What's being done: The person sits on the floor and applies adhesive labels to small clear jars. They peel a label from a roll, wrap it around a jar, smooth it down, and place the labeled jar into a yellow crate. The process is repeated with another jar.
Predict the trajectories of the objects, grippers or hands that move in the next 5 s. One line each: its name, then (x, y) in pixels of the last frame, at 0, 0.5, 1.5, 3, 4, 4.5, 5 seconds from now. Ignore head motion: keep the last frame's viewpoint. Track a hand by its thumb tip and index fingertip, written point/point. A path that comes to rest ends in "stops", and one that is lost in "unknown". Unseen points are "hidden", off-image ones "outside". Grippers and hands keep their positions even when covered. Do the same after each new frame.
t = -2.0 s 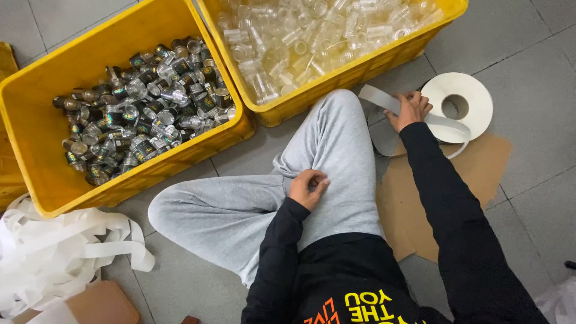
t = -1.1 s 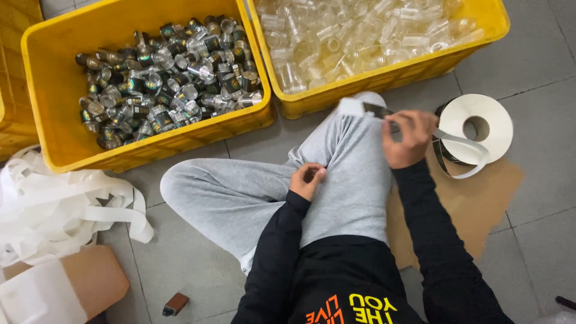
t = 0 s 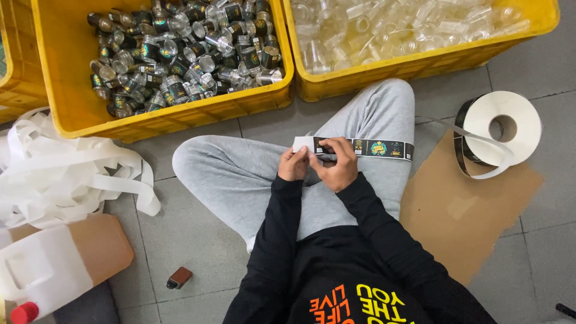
left hand: (302, 149)/(304, 146) (308, 148)/(307, 143) (305, 149)/(308, 145) (306, 154)/(305, 161) (309, 153)/(311, 149) stops
right hand: (308, 153)/(319, 145) (316, 149)/(319, 141) (314, 150)/(316, 140) (320, 152)/(319, 146) (314, 155)/(315, 143) stops

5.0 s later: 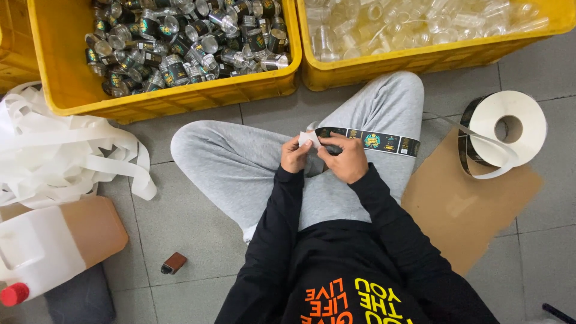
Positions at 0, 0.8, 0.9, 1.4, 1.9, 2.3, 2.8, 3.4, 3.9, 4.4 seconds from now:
black adhesive label: (351, 135) (349, 132) (348, 132) (349, 136) (392, 113) (417, 97) (366, 113) (337, 155) (363, 175) (349, 169)
left hand: (309, 143)/(311, 141) (308, 141)/(309, 137) (308, 141)/(310, 138) (307, 141)/(308, 137) (306, 143)/(308, 133) (304, 144)/(307, 134) (336, 145)/(293, 117) (310, 157)/(318, 135) (364, 204)/(352, 159) (352, 195)/(345, 161)
right hand: (319, 147)/(320, 139) (325, 144)/(328, 139) (319, 148)/(324, 142) (337, 138)/(338, 138) (419, 111)/(419, 106) (446, 105)/(445, 100) (382, 123)/(388, 121) (358, 144)/(359, 145) (358, 154)/(366, 157) (350, 155)/(353, 149)

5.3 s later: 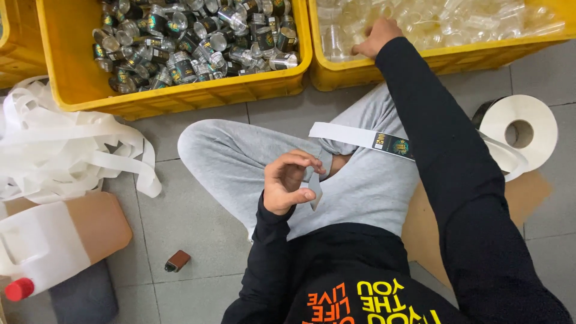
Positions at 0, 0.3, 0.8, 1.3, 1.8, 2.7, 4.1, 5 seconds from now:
black adhesive label: (315, 184) (308, 181) (310, 167) (312, 161) (312, 185) (315, 195) (331, 179) (331, 177)
small clear jar: (362, 36) (362, 34) (343, 92) (342, 130) (341, 149) (353, 170) (357, 178) (356, 176)
left hand: (314, 196)/(307, 165) (306, 190)/(298, 160) (317, 171)/(302, 142) (326, 183)/(306, 156) (311, 201)/(296, 167) (312, 218)/(296, 183) (336, 188)/(337, 186) (335, 185)/(336, 182)
right hand: (354, 53)/(370, 37) (367, 35)/(366, 14) (335, 111)/(357, 68) (329, 160)/(340, 112) (349, 181)/(346, 116) (357, 206)/(350, 127) (364, 209)/(358, 148) (362, 210)/(356, 148)

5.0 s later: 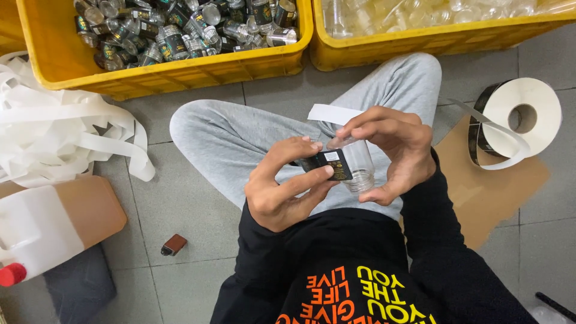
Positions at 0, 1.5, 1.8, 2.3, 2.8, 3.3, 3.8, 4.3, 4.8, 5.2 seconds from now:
black adhesive label: (328, 165) (329, 164) (329, 165) (331, 165) (335, 171) (341, 176) (340, 166) (339, 166) (342, 163) (335, 161)
left hand: (332, 173)/(332, 171) (335, 173)/(335, 171) (336, 175)/(336, 171) (348, 179)/(333, 170) (332, 152)/(321, 154) (340, 160)/(324, 154) (345, 165)/(324, 149) (329, 153)/(319, 146) (326, 152)/(315, 146) (332, 150)/(311, 144)
right hand: (359, 199)/(355, 134) (360, 198)/(356, 133) (361, 198)/(357, 134) (354, 200)/(350, 135) (353, 205)/(343, 139) (372, 204)/(343, 139) (384, 195)/(337, 133) (378, 196)/(335, 133) (382, 191)/(332, 130) (384, 177)/(328, 127)

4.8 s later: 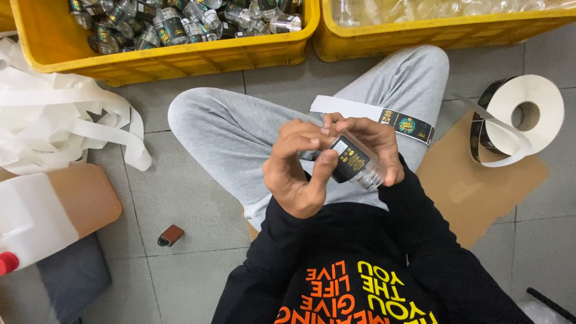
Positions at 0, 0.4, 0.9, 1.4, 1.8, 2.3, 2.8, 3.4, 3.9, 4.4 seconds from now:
black adhesive label: (347, 159) (341, 157) (328, 140) (338, 140) (341, 142) (337, 140) (337, 139) (335, 135) (333, 140) (337, 137)
small clear jar: (356, 160) (352, 157) (336, 134) (348, 135) (350, 138) (348, 138) (344, 139) stops
left hand: (333, 148)/(321, 141) (339, 146)/(318, 139) (320, 136)/(299, 144) (344, 145)/(312, 134) (337, 141)/(316, 137) (349, 144)/(319, 131) (355, 147)/(323, 125) (354, 145)/(328, 120) (352, 148)/(327, 117) (331, 135)/(329, 121)
right hand: (386, 188)/(337, 125) (389, 174)/(333, 122) (369, 148)/(344, 107) (354, 137)/(349, 115) (352, 135)/(345, 119) (359, 129)/(342, 118) (363, 128)/(339, 124) (368, 126)/(338, 123) (367, 120)/(336, 146) (366, 122)/(337, 143)

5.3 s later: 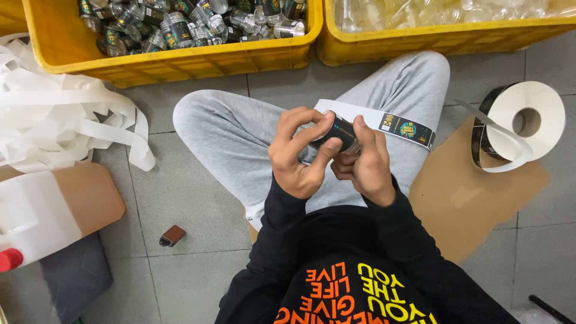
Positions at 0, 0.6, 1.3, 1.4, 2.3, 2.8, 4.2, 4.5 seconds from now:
left hand: (341, 135)/(333, 116) (341, 138)/(335, 115) (344, 144)/(334, 121) (338, 142)/(335, 122) (351, 154)/(335, 115) (329, 137)/(334, 111) (331, 148)/(335, 118) (336, 165)/(334, 125)
right hand: (361, 117)/(346, 158) (362, 118)/(351, 163) (361, 123)/(334, 159) (360, 121)/(333, 161) (360, 120)/(348, 162) (361, 120)/(348, 160) (351, 125)/(349, 163) (347, 130)/(339, 166)

